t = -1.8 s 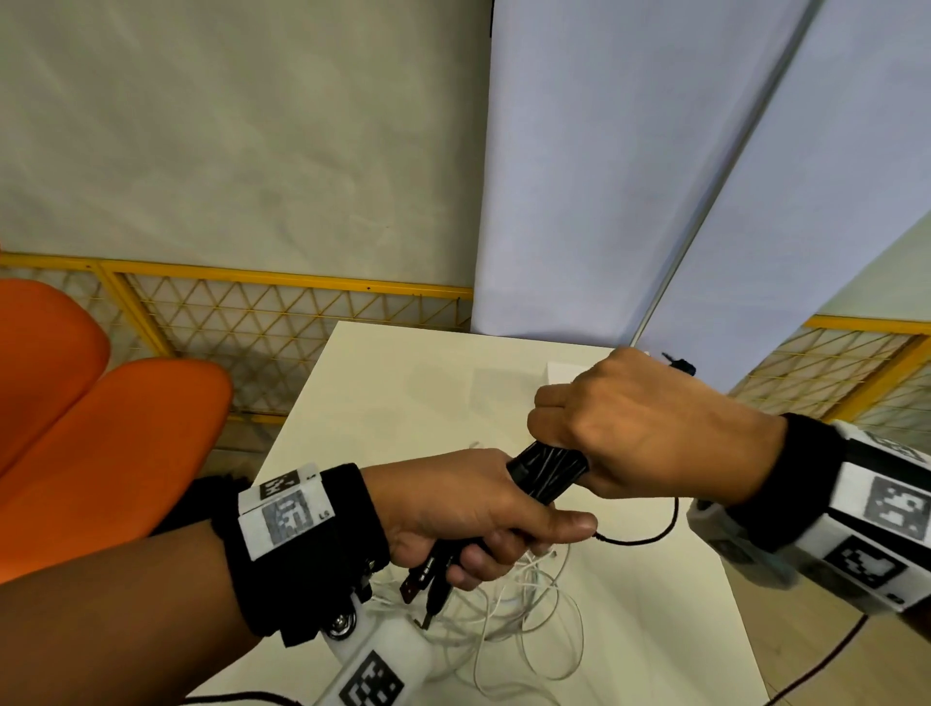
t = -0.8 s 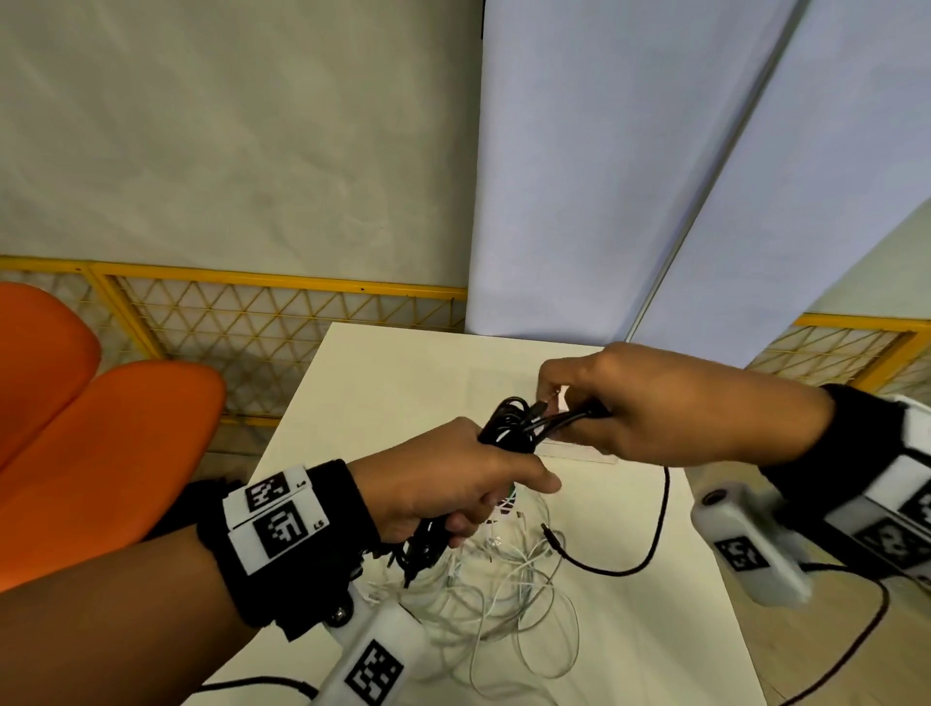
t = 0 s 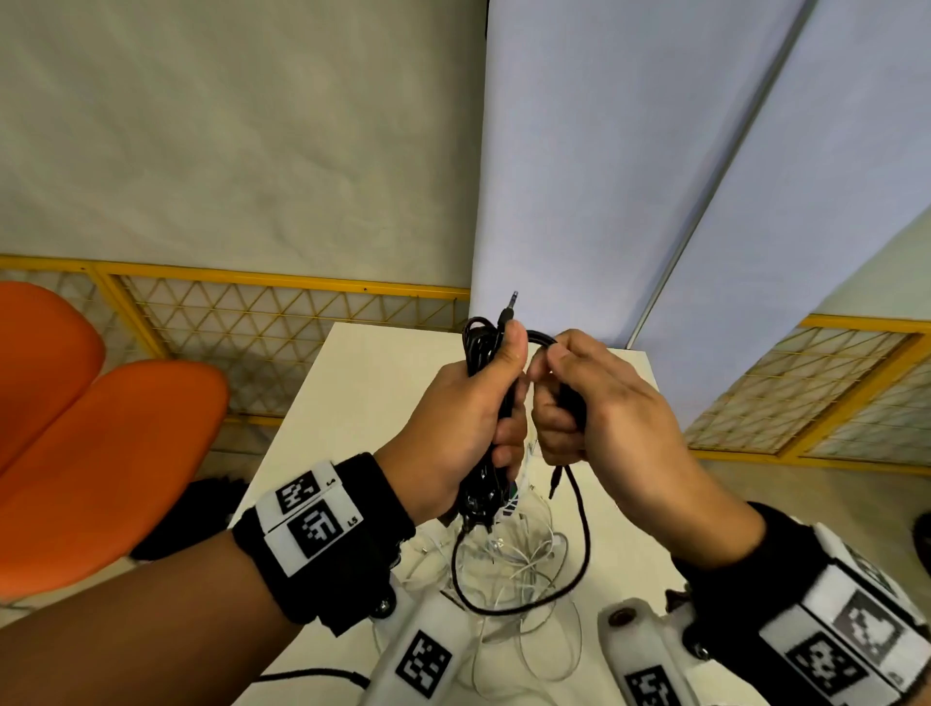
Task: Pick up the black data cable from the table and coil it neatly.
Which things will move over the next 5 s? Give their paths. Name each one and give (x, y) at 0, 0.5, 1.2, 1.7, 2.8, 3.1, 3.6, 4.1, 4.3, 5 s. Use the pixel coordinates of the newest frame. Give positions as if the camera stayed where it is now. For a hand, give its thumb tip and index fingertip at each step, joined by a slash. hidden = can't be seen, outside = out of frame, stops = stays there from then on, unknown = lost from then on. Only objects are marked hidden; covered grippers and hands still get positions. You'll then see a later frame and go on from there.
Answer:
black cable bundle: (484, 422) (491, 402) (485, 371) (404, 391) (363, 358) (430, 361) (532, 396) (550, 392) (569, 393) (562, 398)
left hand: (528, 324)/(525, 399) (567, 327)/(525, 389) (549, 299)/(536, 345) (445, 280)/(436, 341) (385, 284)/(329, 316) (509, 325)/(443, 349) (565, 409)/(592, 396) (574, 424)/(575, 400) (597, 482)/(587, 471) (621, 472)/(609, 475)
right hand: (549, 352)/(538, 388) (520, 388)/(520, 450) (513, 401)/(531, 453) (441, 446)/(450, 458) (508, 616)/(506, 651) (482, 437)/(480, 409) (482, 326)/(505, 350) (535, 243)/(547, 321) (545, 247)/(594, 310) (534, 250)/(610, 294)

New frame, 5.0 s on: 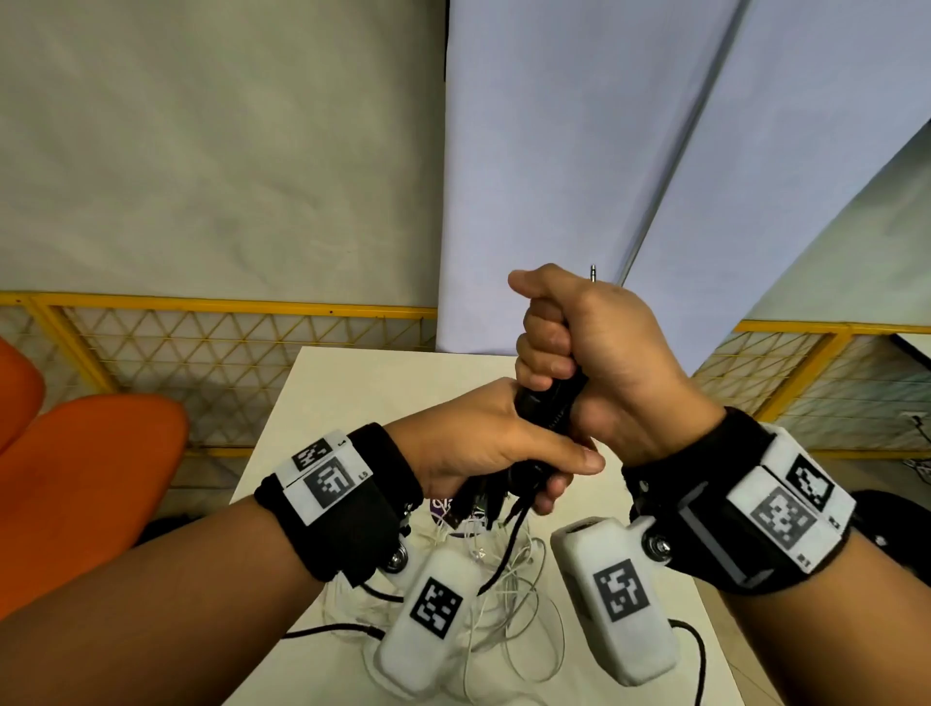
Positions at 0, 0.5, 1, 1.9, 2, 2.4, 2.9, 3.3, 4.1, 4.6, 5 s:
black cable bundle: (541, 408) (525, 375) (438, 323) (462, 390) (472, 413) (480, 463) (496, 482) (493, 467) (482, 502) (498, 446) (449, 460)
left hand: (594, 468)/(585, 472) (587, 424)/(535, 420) (496, 307)/(454, 324) (525, 411)/(528, 432) (537, 442)/(523, 452) (543, 505)/(499, 505) (548, 519)/(508, 513) (546, 508)/(505, 511) (551, 522)/(546, 522) (531, 499)/(494, 489) (521, 447)/(483, 444)
right hand: (510, 282)/(577, 319) (483, 261)/(490, 295) (509, 461)/(506, 491) (570, 419)/(594, 463) (573, 411)/(602, 451) (561, 390)/(579, 389) (530, 433)/(550, 435) (529, 437)/(511, 408) (543, 441)/(562, 447) (560, 418)/(558, 402) (511, 410)/(505, 362)

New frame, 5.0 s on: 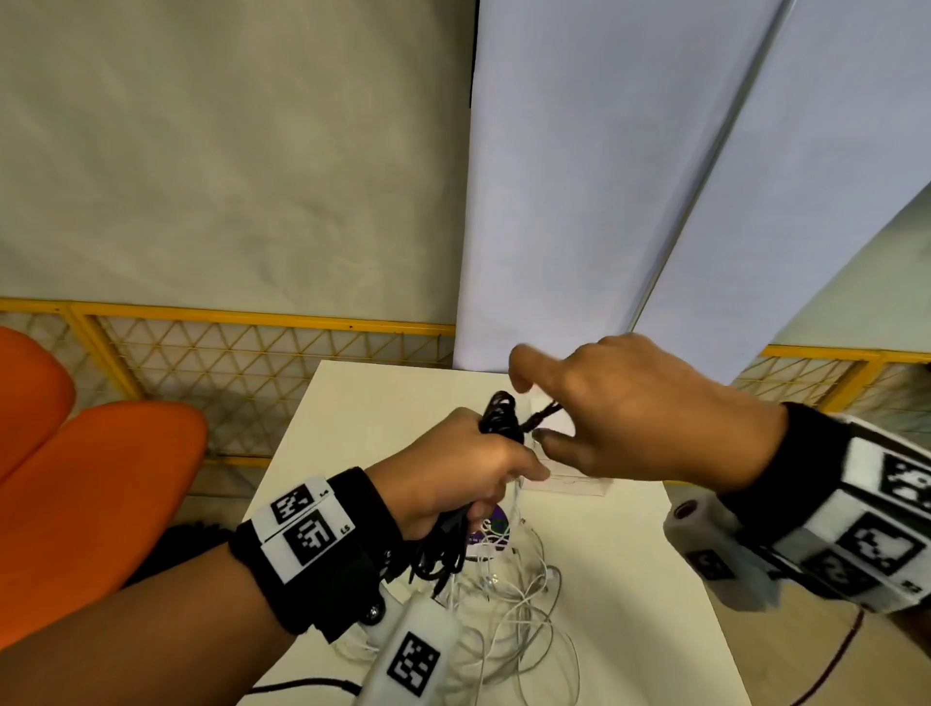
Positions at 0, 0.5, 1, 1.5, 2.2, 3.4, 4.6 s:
black cable bundle: (468, 488) (457, 454) (470, 442) (477, 417) (474, 414) (451, 435) (403, 458)
left hand: (542, 477)/(503, 473) (519, 391)/(485, 417) (505, 396)/(489, 399) (534, 359)/(517, 389) (508, 329)/(488, 376) (498, 357)/(466, 410) (475, 392)/(440, 435)
right hand: (532, 439)/(527, 390) (547, 375)/(544, 414) (525, 398)/(522, 437) (510, 403)/(500, 436) (515, 416)/(508, 407) (434, 502)/(443, 519) (445, 500)/(448, 526)

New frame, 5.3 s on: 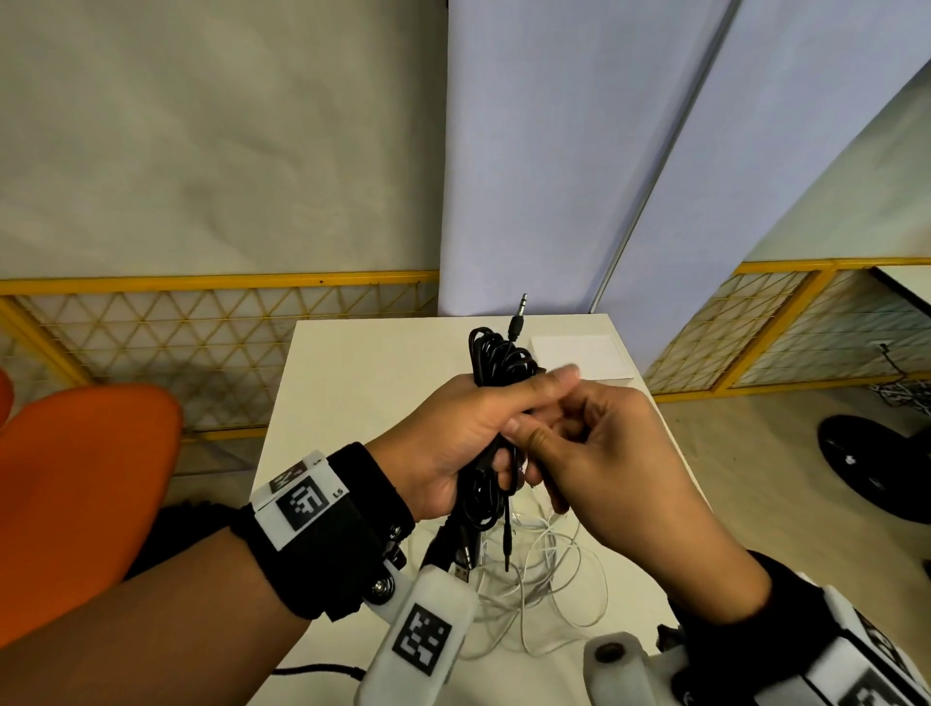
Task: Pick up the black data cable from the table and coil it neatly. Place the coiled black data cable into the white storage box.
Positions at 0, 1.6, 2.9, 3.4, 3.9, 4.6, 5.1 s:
black cable bundle: (487, 437) (618, 447) (500, 452) (533, 438) (575, 416) (607, 404) (608, 405)
clear drawer of white storage box: (588, 390) (588, 390) (591, 390) (594, 397) (610, 370) stops
left hand: (574, 375)/(547, 432) (672, 420)/(663, 422) (528, 437)/(510, 444) (559, 421)/(540, 428) (599, 384)/(594, 407) (622, 366)/(619, 403) (620, 368)/(613, 384)
right hand: (504, 417)/(516, 443) (595, 482)/(575, 445) (593, 415)/(592, 400) (601, 429)/(599, 416) (592, 399)/(581, 393) (597, 428)/(590, 414) (596, 429)/(602, 422)

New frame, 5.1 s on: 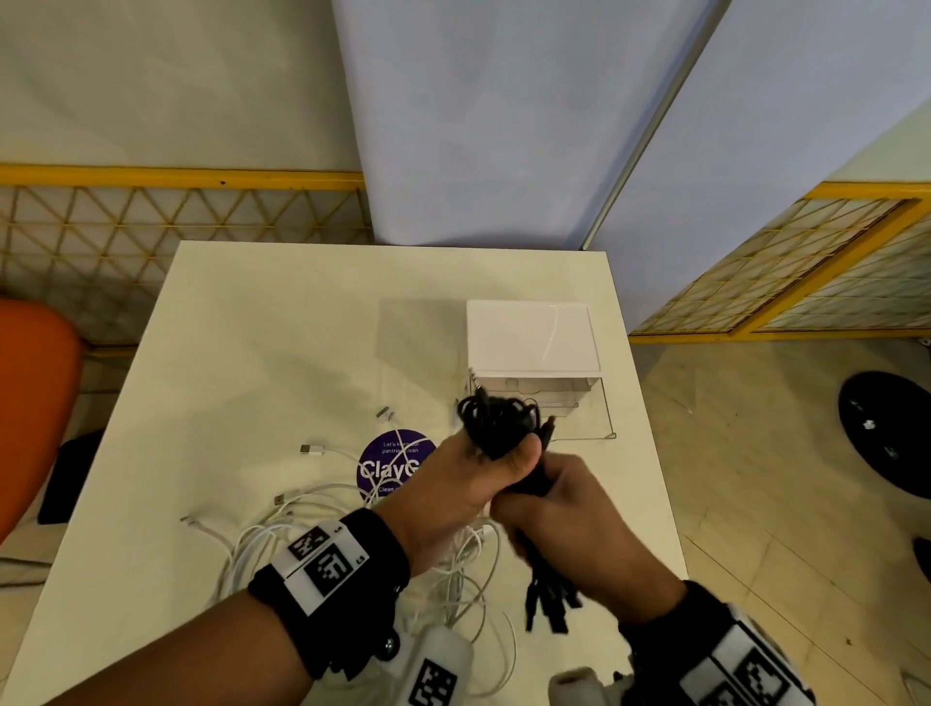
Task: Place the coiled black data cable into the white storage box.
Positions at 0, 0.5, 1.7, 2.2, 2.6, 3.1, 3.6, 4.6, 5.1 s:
black cable bundle: (521, 480) (544, 349) (520, 415) (518, 414) (516, 402) stops
left hand: (545, 431)/(545, 430) (497, 416)/(476, 422) (484, 468)/(486, 447) (490, 467)/(492, 444) (500, 438)/(503, 435) (468, 394)/(468, 415) (480, 382)/(466, 383) (497, 413)/(478, 390) (517, 396)/(501, 416)
right hand: (498, 510)/(500, 515) (538, 373)/(547, 365) (517, 433)/(529, 421) (521, 429)/(533, 413) (522, 418)/(532, 401) (528, 420)/(546, 395) (530, 424)/(546, 392) (525, 417)/(535, 388) (497, 430)/(530, 386)

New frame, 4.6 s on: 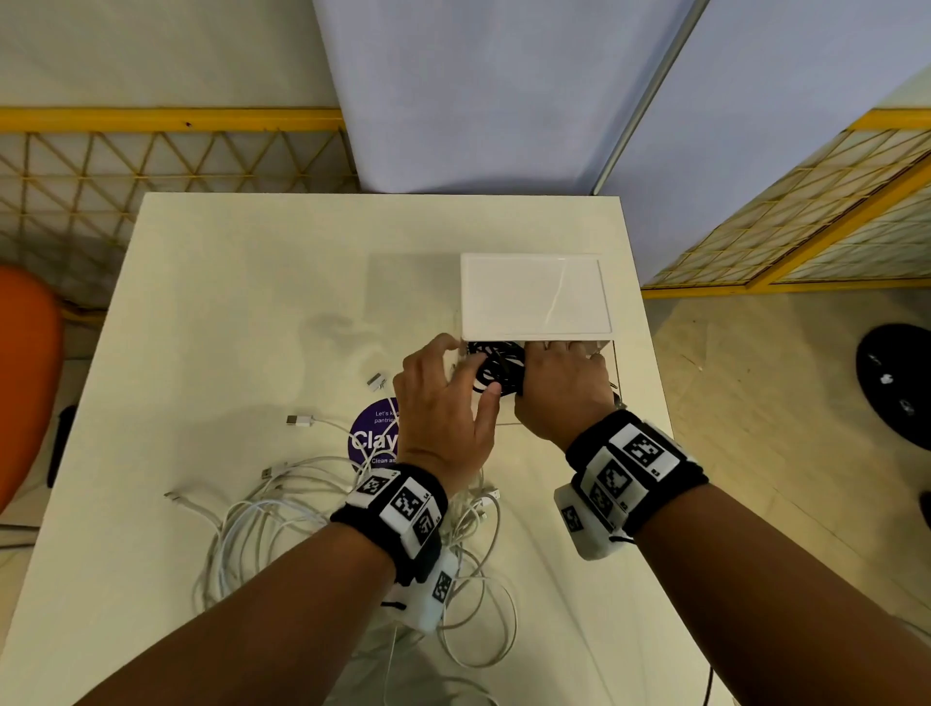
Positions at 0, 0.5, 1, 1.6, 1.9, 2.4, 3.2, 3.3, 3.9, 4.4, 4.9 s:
black cable bundle: (521, 370) (525, 370) (530, 376) (536, 366) (533, 359) (535, 357) (545, 355) (544, 355) (540, 347) (540, 347) hidden
clear drawer of white storage box: (538, 383) (539, 383) (537, 382) (538, 372) (538, 365) (538, 362) (542, 358) (544, 358) (543, 354) (539, 349) (534, 348)
left hand: (495, 382)/(475, 357) (518, 363)/(500, 384) (509, 358)/(495, 387) (506, 347)/(496, 377) (496, 356)/(446, 351) (524, 384)/(527, 376) (493, 384)/(505, 362) (489, 381)/(489, 352) (489, 364)/(474, 328) (462, 357)/(471, 331) (460, 352)/(473, 336)
right hand: (527, 385)/(538, 352) (497, 399)/(533, 350) (560, 403)/(572, 374) (592, 424)/(579, 389) (582, 388)/(579, 378) (568, 385)/(556, 346) (546, 360)/(537, 380) (543, 362)/(538, 380) (543, 364)/(539, 370) (545, 357)/(539, 367) (592, 349)/(597, 308)

